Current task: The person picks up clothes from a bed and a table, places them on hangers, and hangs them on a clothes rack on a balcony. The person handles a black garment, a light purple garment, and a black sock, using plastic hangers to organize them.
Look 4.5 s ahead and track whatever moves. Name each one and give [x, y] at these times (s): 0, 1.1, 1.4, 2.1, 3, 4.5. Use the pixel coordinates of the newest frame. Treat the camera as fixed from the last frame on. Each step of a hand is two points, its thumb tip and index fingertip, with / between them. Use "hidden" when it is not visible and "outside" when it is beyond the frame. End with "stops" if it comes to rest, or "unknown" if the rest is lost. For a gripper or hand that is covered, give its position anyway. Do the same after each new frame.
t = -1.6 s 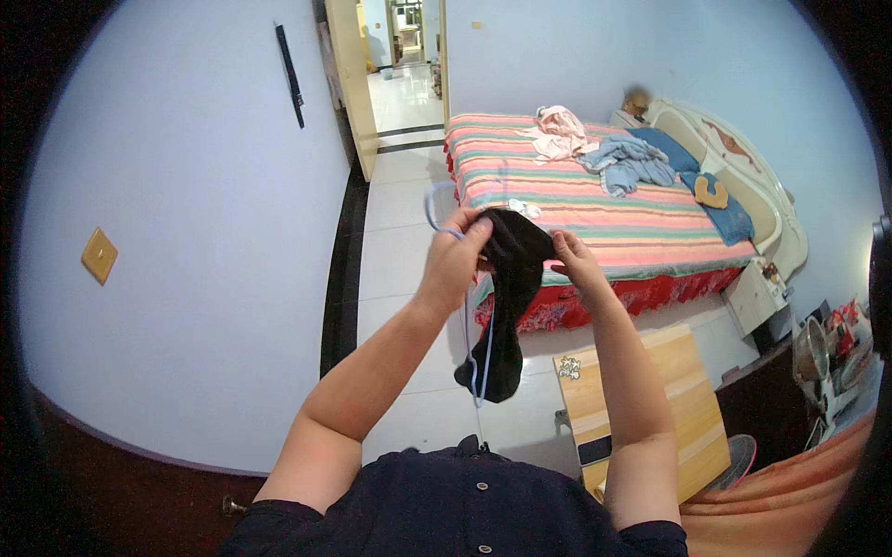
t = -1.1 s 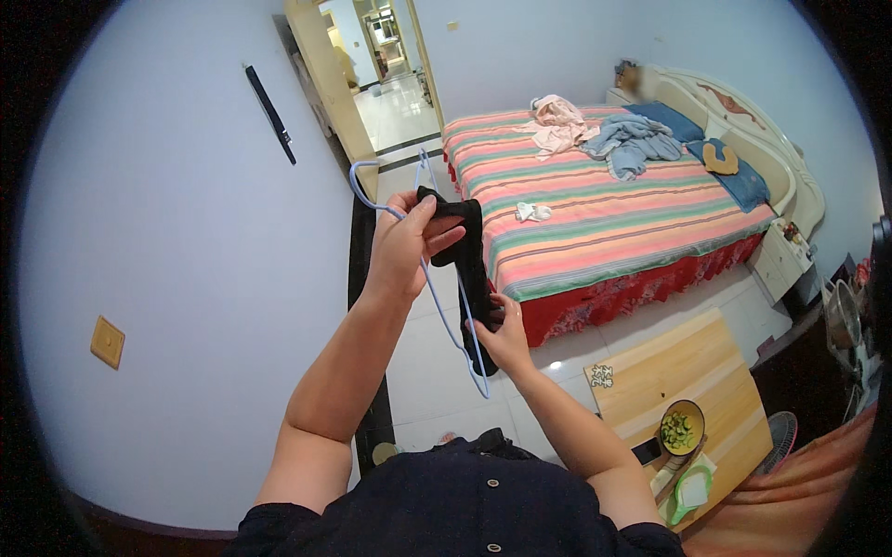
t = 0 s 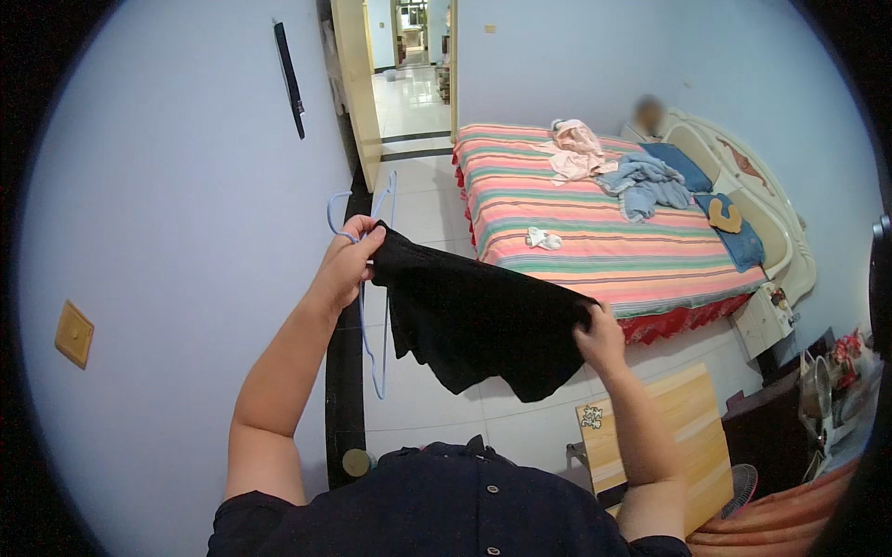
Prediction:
black T-shirt: [481, 317] [481, 345] [460, 332] [526, 318] [628, 347] [564, 351]
blue clothes hanger: [374, 278] [472, 315] [448, 278] [472, 241] [605, 268] [603, 322]
left hand: [381, 229]/[382, 232] [482, 296]/[486, 292] [478, 247]/[461, 234] [491, 318]/[484, 309] [571, 354]/[558, 341] [521, 300]/[536, 274]
right hand: [584, 324]/[582, 307] [530, 288]/[518, 275] [486, 264]/[499, 261] [518, 219]/[546, 234] [650, 255]/[665, 284] [638, 323]/[644, 321]

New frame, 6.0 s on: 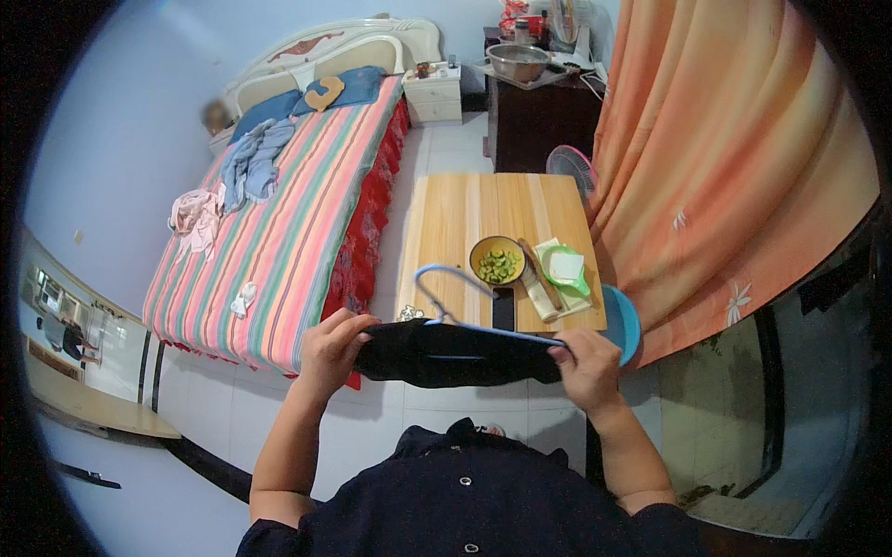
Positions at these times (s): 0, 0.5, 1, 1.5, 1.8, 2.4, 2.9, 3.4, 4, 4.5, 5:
black T-shirt: [460, 356] [495, 311] [524, 287] [698, 372] [779, 434] [817, 389] [841, 360] [839, 387] [856, 386] hidden hidden
blue clothes hanger: [454, 337] [533, 265] [642, 237] [781, 333] [846, 400] [857, 383] [867, 357] hidden hidden hidden hidden
left hand: [362, 329]/[367, 321] [394, 258]/[401, 241] [491, 174]/[490, 157] [675, 227]/[664, 217] [796, 320]/[791, 304] [838, 330]/[834, 334] [860, 310]/[859, 317] unknown
right hand: [549, 346]/[561, 340] [642, 289]/[650, 285] [728, 289]/[725, 278] [809, 411]/[818, 412] unknown

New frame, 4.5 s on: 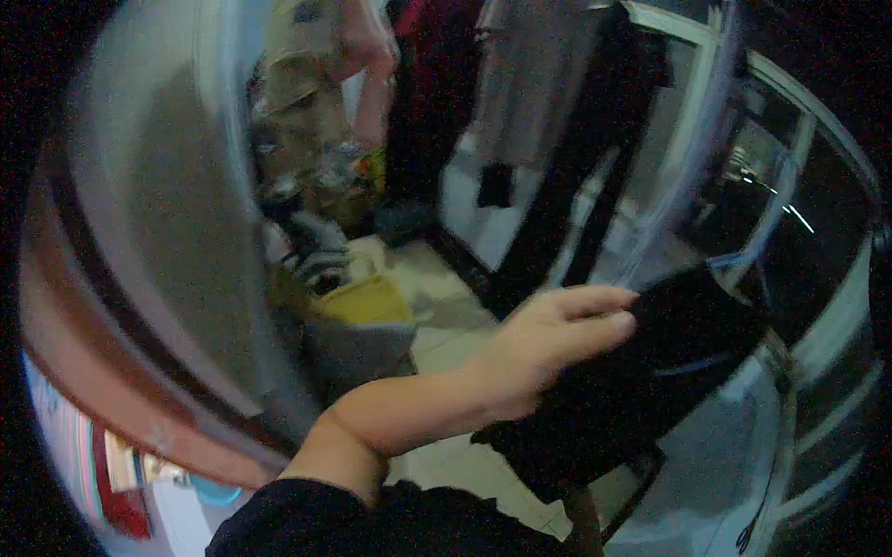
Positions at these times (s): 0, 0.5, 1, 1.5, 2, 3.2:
black T-shirt: [634, 383] [744, 217] [747, 150] [739, 116] [753, 128] hidden
blue clothes hanger: [714, 309] [824, 136] [749, 14] [783, 50] hidden hidden
left hand: [624, 317]/[637, 307] [780, 97]/[776, 104] outside [756, 10]/outside [788, 141]/[744, 99] [579, 437]/[574, 434]
right hand: [564, 468]/[572, 462] [691, 398]/[695, 380] [768, 261]/[774, 264] [738, 225]/[744, 220] [748, 242]/[745, 236] [639, 365]/[613, 372]

